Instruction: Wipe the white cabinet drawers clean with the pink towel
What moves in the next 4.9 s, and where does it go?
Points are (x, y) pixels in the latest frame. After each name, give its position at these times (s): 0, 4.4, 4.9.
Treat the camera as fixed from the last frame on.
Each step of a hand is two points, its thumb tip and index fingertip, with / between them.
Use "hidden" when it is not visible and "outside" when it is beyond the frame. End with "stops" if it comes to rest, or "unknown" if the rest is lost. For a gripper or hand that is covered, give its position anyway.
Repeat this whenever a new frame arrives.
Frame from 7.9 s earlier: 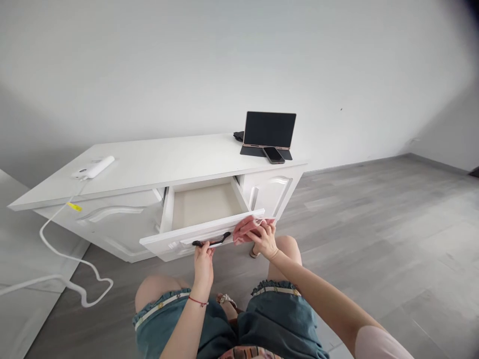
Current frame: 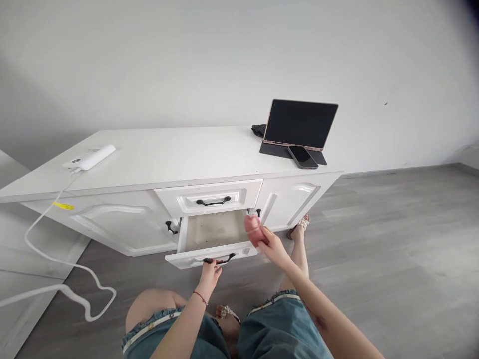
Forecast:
pink towel: (254, 230) hidden (168, 279)

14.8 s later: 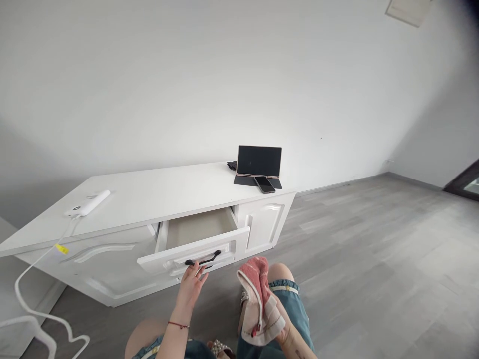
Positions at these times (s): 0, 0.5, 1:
pink towel: (258, 297) (229, 245) (218, 254)
white drawer with black handle: (199, 252) (186, 254) (186, 254)
left hand: (200, 261)/(194, 268) (208, 253)/(214, 244) (206, 252)/(205, 241)

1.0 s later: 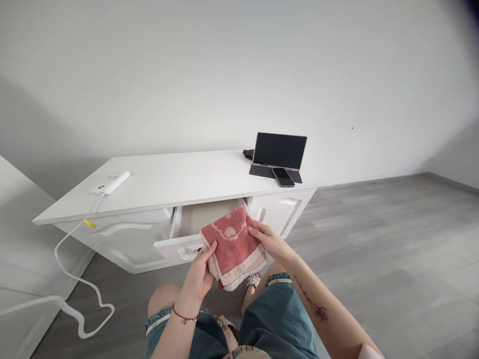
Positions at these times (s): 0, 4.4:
white drawer with black handle: (198, 246) (212, 260)
left hand: (220, 243)/(219, 232) (216, 268)/(210, 275)

